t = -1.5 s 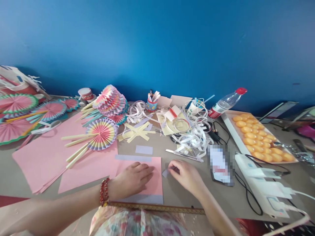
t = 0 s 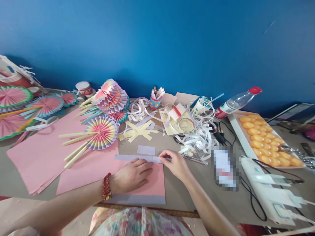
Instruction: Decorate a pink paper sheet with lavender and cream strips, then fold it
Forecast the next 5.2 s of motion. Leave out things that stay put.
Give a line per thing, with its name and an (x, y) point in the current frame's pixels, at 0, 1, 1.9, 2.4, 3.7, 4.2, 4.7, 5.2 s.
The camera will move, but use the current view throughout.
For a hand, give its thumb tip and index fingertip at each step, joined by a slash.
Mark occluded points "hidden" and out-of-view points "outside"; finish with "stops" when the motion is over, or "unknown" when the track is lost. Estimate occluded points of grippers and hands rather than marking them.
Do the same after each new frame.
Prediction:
left hand: (147, 179)/(153, 171) (147, 179)/(153, 170) (147, 179)/(153, 170) (147, 179)/(153, 170) (147, 179)/(153, 170) (149, 182)/(156, 167) (157, 181)/(161, 162) (161, 168)/(162, 157)
right hand: (162, 158)/(160, 159) (162, 158)/(160, 159) (162, 158)/(160, 159) (163, 158)/(162, 157) (165, 158)/(162, 157) (166, 158)/(162, 156) (167, 158)/(163, 155) (168, 154)/(164, 154)

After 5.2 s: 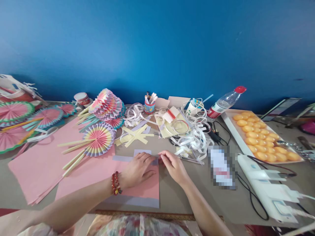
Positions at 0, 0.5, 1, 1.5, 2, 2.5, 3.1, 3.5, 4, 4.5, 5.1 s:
left hand: (156, 170)/(157, 160) (151, 176)/(157, 164) stops

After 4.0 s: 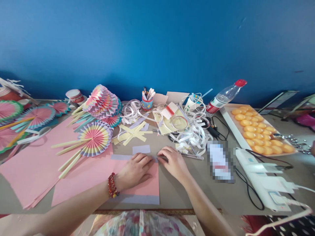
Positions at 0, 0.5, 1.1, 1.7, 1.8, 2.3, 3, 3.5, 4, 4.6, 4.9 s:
pink paper sheet with lavender borders: (134, 179) (134, 179) (134, 179) (134, 179) (134, 179) (134, 179) (134, 179) (134, 179) (134, 179) (130, 186) (142, 185)
short lavender paper strip: (157, 157) (157, 157) (157, 157) (157, 159) (158, 158) (159, 159) (161, 161) (163, 164) (156, 133) hidden hidden
left hand: (150, 176)/(154, 162) (150, 175)/(154, 162) (150, 176)/(155, 162) (151, 175)/(155, 162) (150, 173)/(156, 161) (147, 167)/(157, 157) (150, 169)/(159, 164) (150, 170)/(157, 164) (149, 169)/(156, 167) (133, 160)/(139, 154) (129, 190)/(139, 171)
right hand: (161, 157)/(159, 158) (160, 157)/(159, 158) (161, 155)/(160, 157) (159, 166)/(158, 157) (159, 168)/(158, 157) (162, 161)/(158, 159) (167, 162)/(162, 161) (171, 165)/(166, 163) (170, 145)/(166, 138) (162, 170)/(154, 165) (168, 165)/(161, 161)

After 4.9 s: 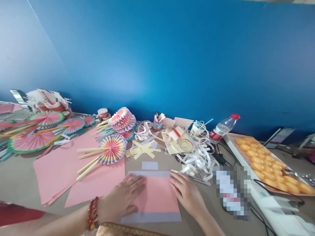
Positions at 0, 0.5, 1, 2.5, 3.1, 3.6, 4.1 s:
roll of double-sided tape: (186, 145) (186, 145) (186, 145) (163, 180) (159, 179) (166, 181) (186, 188)
left hand: (136, 206)/(148, 186) (134, 202)/(147, 187) (137, 196)/(146, 188) (149, 187)/(151, 183) (151, 184)/(149, 185) (141, 177)/(138, 181) (130, 175)/(128, 178)
right hand: (175, 184)/(168, 179) (178, 185)/(172, 181) (189, 180)/(183, 177) (166, 191)/(166, 194) (161, 193)/(160, 196) (171, 194)/(172, 198) (189, 191)/(189, 197)

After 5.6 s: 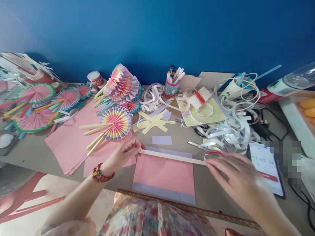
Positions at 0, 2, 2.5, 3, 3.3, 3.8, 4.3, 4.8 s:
roll of double-sided tape: (217, 159) (277, 168) (284, 169) (258, 146) (242, 145) (219, 159) (219, 158) (216, 163)
right hand: (211, 166)/(207, 165) (295, 210)/(268, 199) outside (277, 160)/(281, 166) (249, 154)/(248, 155) (212, 161)/(208, 160) (212, 164)/(208, 165) (207, 168)/(205, 168)

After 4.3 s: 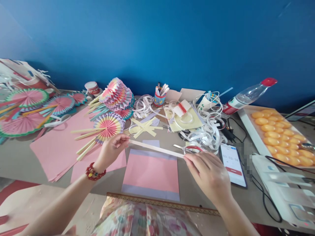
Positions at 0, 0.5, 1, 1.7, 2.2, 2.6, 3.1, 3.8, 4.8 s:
roll of double-sided tape: (193, 153) (193, 158) (189, 159) (187, 157) (188, 156) (188, 155) stops
left hand: (129, 141)/(129, 138) (129, 149)/(128, 152) (128, 153)/(129, 155) stops
right hand: (188, 157)/(186, 159) (186, 163)/(185, 164) (184, 165)/(181, 167) (183, 163)/(180, 165) (183, 163)/(179, 165) (182, 161)/(179, 164) (182, 160)/(180, 165) (182, 160)/(180, 164) (182, 159)/(176, 157)

